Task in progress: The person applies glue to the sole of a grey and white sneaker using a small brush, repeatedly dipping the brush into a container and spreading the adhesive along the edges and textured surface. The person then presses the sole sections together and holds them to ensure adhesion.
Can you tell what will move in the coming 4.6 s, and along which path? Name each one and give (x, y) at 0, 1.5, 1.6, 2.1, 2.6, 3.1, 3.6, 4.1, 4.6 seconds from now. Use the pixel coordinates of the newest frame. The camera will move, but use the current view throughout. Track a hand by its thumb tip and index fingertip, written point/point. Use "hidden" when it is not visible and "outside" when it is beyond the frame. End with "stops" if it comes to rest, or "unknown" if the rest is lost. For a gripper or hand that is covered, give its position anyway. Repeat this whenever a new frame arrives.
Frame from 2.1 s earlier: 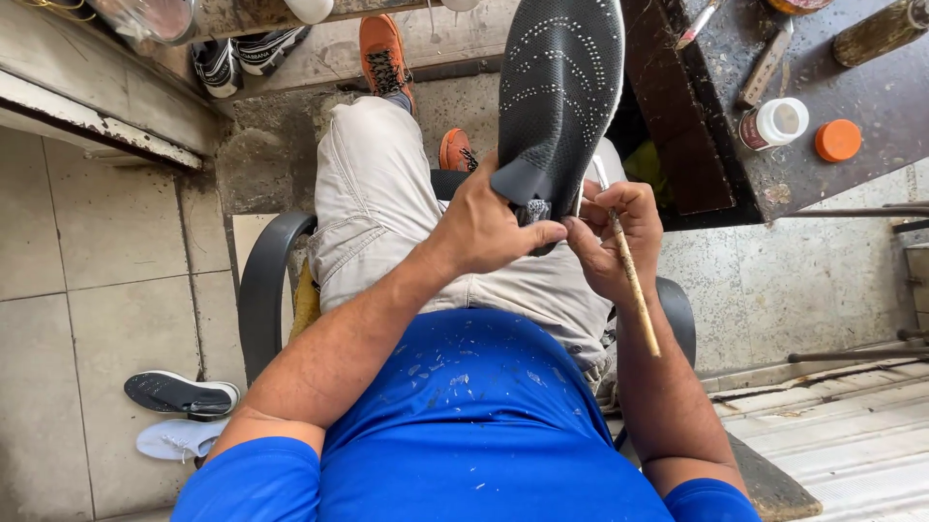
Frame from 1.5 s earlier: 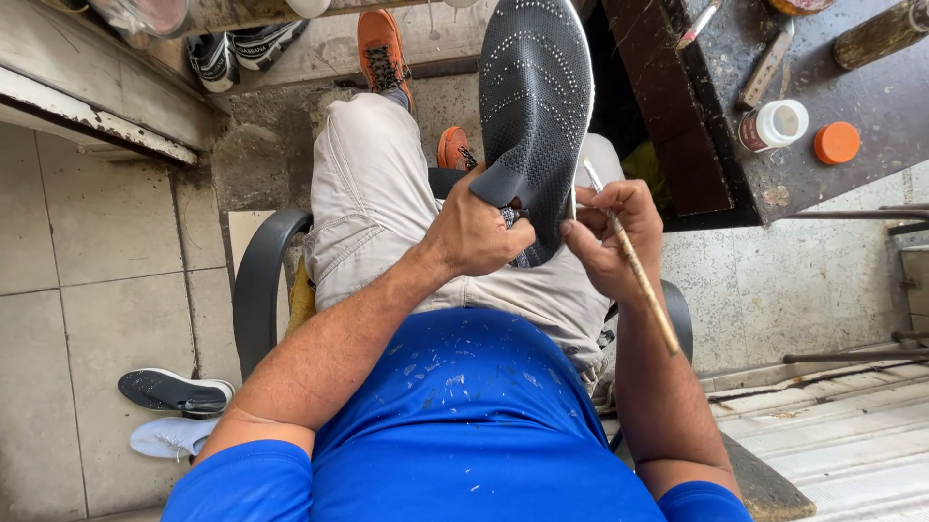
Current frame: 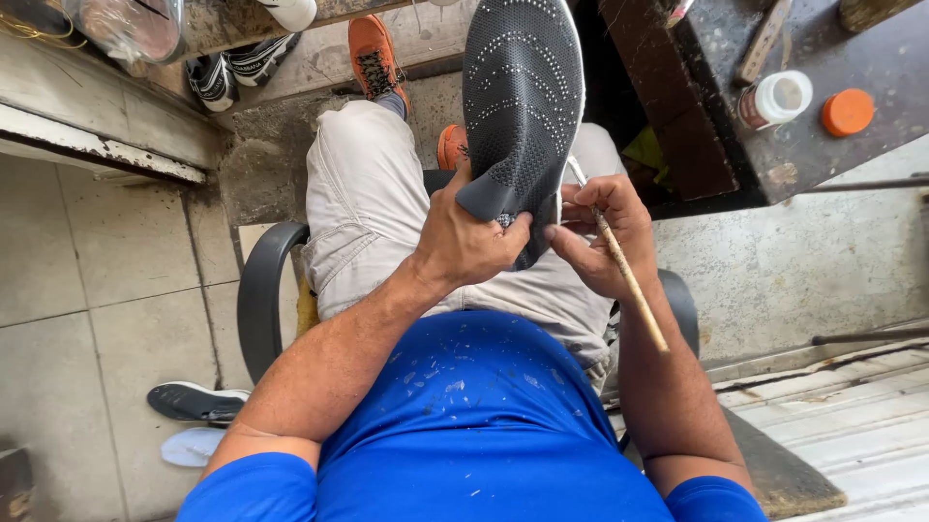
grey knit sneaker with white sole: (523, 123) (527, 123) (525, 122) (538, 98) (542, 109) (536, 107) (540, 112) (540, 123) (553, 137)
small wooden-handled glue brush: (620, 258) (909, 87) (921, 96) (912, 148) (698, 264) (692, 269) (688, 280) (666, 294) (638, 295)
left hand: (525, 214)/(502, 174) (521, 189)/(497, 177) (517, 188)/(494, 178) (523, 180)/(498, 140) (504, 198)/(491, 153) (495, 209)/(482, 155) (494, 213)/(484, 158) (497, 222)/(487, 170) (501, 237)/(495, 197)
right hand: (548, 227)/(582, 199) (827, 82)/(836, 83) (843, 83)/(854, 86) (855, 116)/(863, 138) (586, 246)/(612, 240) (577, 233)/(607, 240) (573, 234)/(598, 246) (557, 237)/(575, 254) (539, 260)/(543, 269)

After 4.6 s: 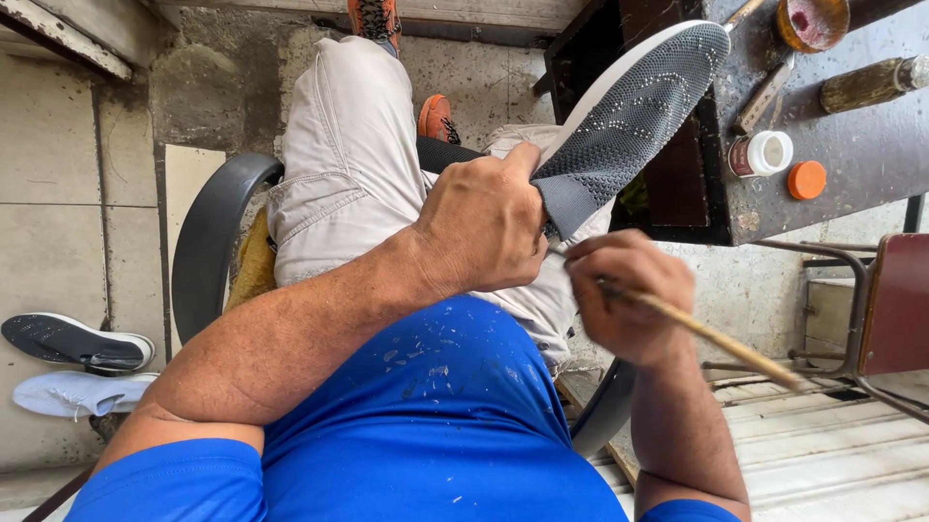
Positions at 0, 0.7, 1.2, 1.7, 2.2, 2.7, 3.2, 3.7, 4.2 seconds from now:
grey knit sneaker with white sole: (610, 138) (595, 137) (593, 137) (596, 137) (604, 150) (507, 195) (477, 186) (562, 137) (617, 135)
small wooden-handled glue brush: (672, 315) (678, 313) (710, 311) (706, 299) (740, 302) (863, 177) (894, 169) (860, 229) (715, 292)
left hand: (529, 229)/(529, 186) (516, 223)/(508, 209) (516, 219)/(513, 170) (525, 217)/(512, 178) (521, 231)/(522, 176) (480, 255)/(468, 230) (467, 264)/(453, 221) (502, 209)/(488, 185) (540, 217)/(526, 203)
right hand: (569, 261)/(577, 271) (581, 243)/(596, 264) (580, 254)/(604, 270) (577, 254)/(598, 269) (628, 233)/(641, 252) (807, 158)/(814, 157) (827, 148)/(841, 150) (825, 194)/(827, 211) (592, 277)/(616, 281)

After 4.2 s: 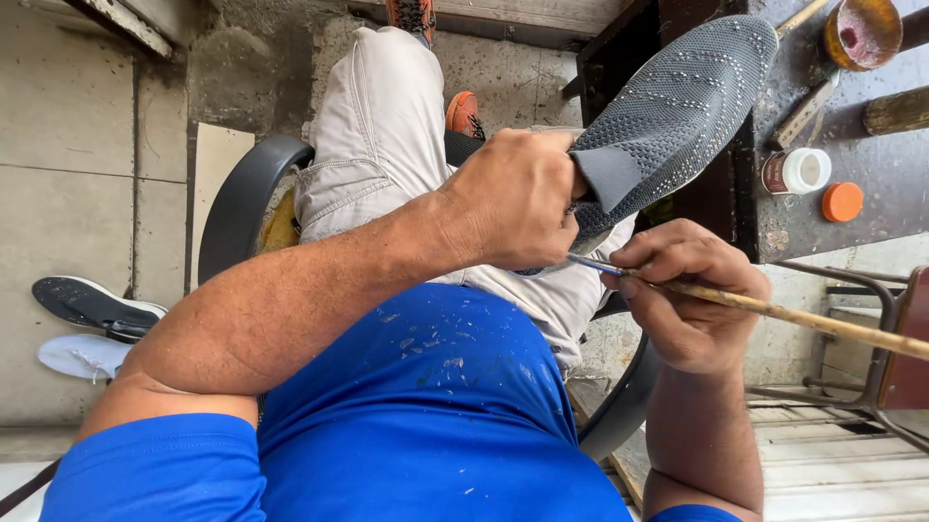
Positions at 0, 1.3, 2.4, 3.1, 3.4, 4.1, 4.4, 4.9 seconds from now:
grey knit sneaker with white sole: (656, 138) (666, 147) (627, 171) (627, 164) (630, 162) (638, 166) (623, 172) (543, 195)
small wooden-handled glue brush: (748, 303) (743, 300) (737, 282) (728, 282) (736, 300) (711, 273) (676, 298) outside
left hand: (569, 216)/(556, 201) (575, 231)/(560, 214) (550, 231)/(535, 228) (552, 233)/(538, 228) (556, 233)/(542, 220) (556, 232)/(542, 223) (548, 232)/(539, 230) (507, 256)/(499, 226)
right hand: (619, 279)/(644, 285) (593, 276)/(619, 281) (615, 255)/(643, 261) (607, 256)/(634, 263) (634, 252)/(662, 267) (571, 278)/(594, 273) (556, 284)/(571, 289) (910, 232)/outside

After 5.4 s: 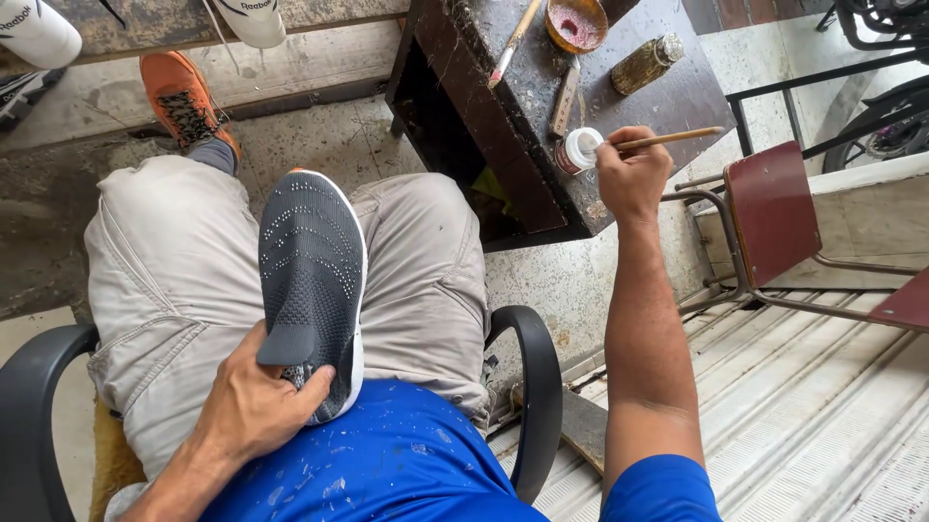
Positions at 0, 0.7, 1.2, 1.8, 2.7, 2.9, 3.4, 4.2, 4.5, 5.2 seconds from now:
grey knit sneaker with white sole: (314, 287) (371, 168) (406, 178) (391, 203) (389, 233) (389, 233) (389, 236) (394, 233) (400, 229) (353, 225)
small wooden-handled glue brush: (656, 141) (607, 265) (544, 301) (521, 328) (539, 321) (541, 318) (507, 340) (504, 325) (496, 319) (585, 342)
left hand: (324, 371)/(301, 337) (362, 269)/(331, 243) (378, 292)/(367, 278) (350, 300)/(349, 303) (353, 318)/(348, 307) (357, 318)/(352, 306) (354, 318)/(348, 308) (362, 318)/(346, 313) (363, 321)/(351, 312) (329, 308)/(333, 293)
right hand: (606, 146)/(609, 144) (611, 249)/(602, 246) (424, 297)/(437, 302) (404, 317)/(431, 324) (434, 315)/(460, 314) (428, 312)/(457, 310) (399, 337)/(415, 345) (396, 352)/(423, 346) (397, 363)/(416, 352) (486, 319)/(504, 327)

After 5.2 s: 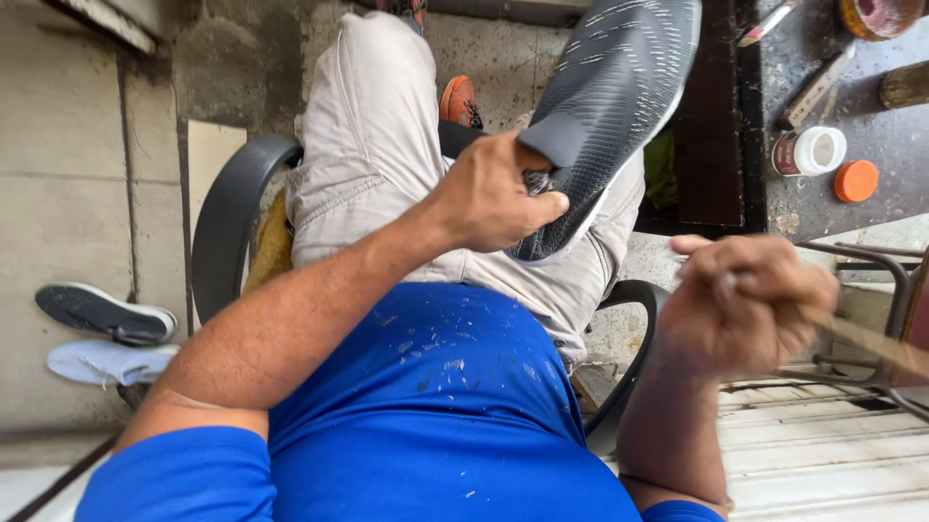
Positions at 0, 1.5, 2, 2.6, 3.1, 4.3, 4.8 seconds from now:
grey knit sneaker with white sole: (607, 123) (614, 149) (595, 150) (592, 155) (606, 145) (547, 192) (537, 191)
small wooden-handled glue brush: (835, 325) (652, 181) (619, 196) (624, 182) (623, 207) (584, 233) (587, 228)
left hand: (547, 196)/(546, 186) (548, 265)/(572, 147) (544, 262)/(576, 117) (536, 284)/(563, 146) (550, 241)/(575, 137) (508, 319)/(533, 227) (491, 302)/(514, 213)
right hand: (709, 265)/(728, 280) (615, 209)/(606, 175) (579, 227)/(582, 195) (596, 205)/(589, 188) (585, 228)/(610, 183) (525, 268)/(534, 237) (538, 271)/(545, 230)

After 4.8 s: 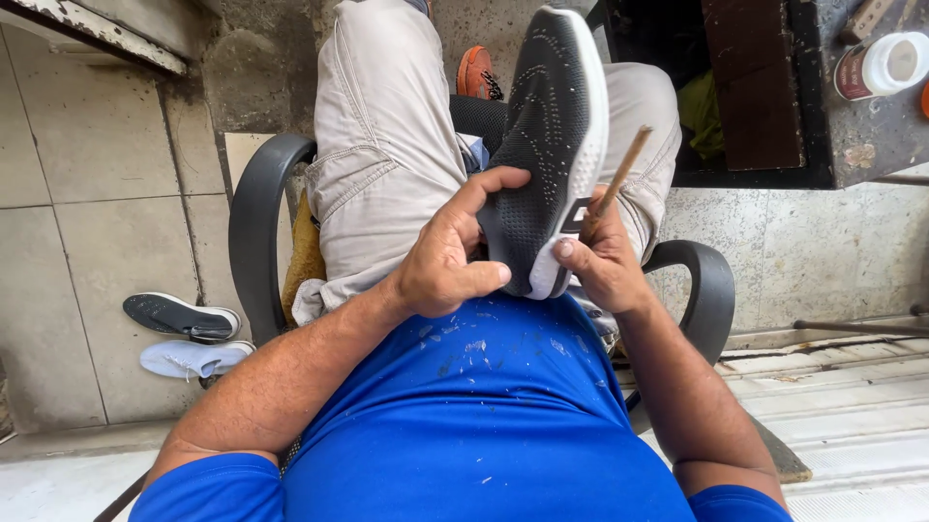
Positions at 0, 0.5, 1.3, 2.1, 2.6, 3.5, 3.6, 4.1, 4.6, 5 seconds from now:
grey knit sneaker with white sole: (549, 157) (536, 164) (552, 150) (554, 154) (581, 137) (575, 145) (567, 148) (578, 135) (601, 156) (601, 176)
small wooden-handled glue brush: (610, 191) (582, 202) (615, 148) (598, 174) (638, 144) (624, 154) (614, 162) (639, 132) (741, 127) (761, 113)
left hand: (505, 278)/(523, 183) (503, 282)/(511, 155) (526, 305)/(554, 158) (485, 210)/(509, 108) (525, 271)/(553, 124) (525, 254)/(553, 105) (509, 220)/(533, 86) (529, 278)/(553, 132) (563, 254)/(595, 63) (578, 189)/(580, 27)
right hand: (559, 242)/(564, 198) (562, 222)/(564, 205) (587, 171)/(583, 175) (575, 197)/(577, 183) (611, 171)/(601, 169) (594, 180)/(589, 178) (587, 190)/(585, 183) (611, 161)/(601, 166) (693, 185)/(663, 113) (638, 181)/(662, 113)

